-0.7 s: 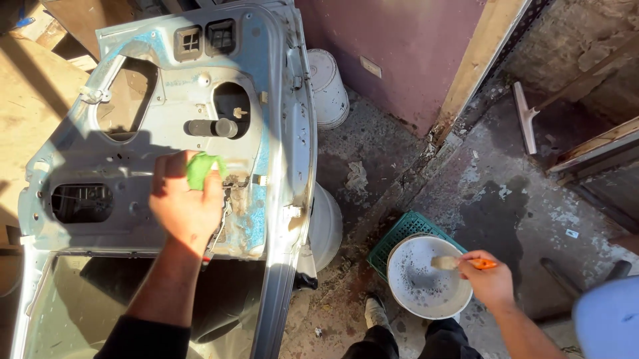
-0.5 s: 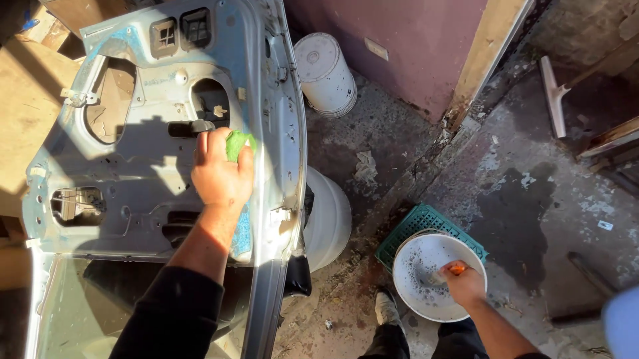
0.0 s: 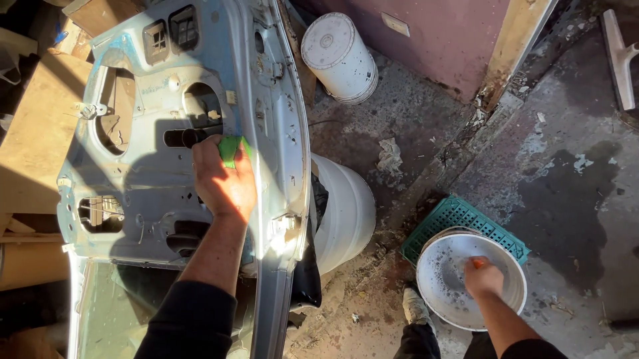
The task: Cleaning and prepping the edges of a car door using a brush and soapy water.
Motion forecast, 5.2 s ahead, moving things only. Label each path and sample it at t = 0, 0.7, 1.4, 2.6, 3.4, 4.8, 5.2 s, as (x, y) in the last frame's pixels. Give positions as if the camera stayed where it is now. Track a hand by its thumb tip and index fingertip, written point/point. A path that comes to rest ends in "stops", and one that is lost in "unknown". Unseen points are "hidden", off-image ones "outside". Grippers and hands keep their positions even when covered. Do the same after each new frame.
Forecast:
orange-handled paintbrush: (474, 264) (314, 152) (317, 111) (321, 152) (314, 104) (319, 155) (310, 118)
green sponge: (233, 151) (241, 150) (243, 151) (248, 151) (247, 149) (245, 158) (242, 157)
left hand: (240, 149)/(226, 141) (250, 152)/(230, 143) (255, 157)/(237, 147) (256, 157)/(238, 147) (255, 156)/(238, 147) stops
right hand: (469, 263)/(470, 264) (303, 143)/(307, 142) (322, 104)/(327, 110) (313, 138)/(322, 144) (312, 96)/(319, 101) (313, 140)/(316, 139) (308, 114)/(312, 116)

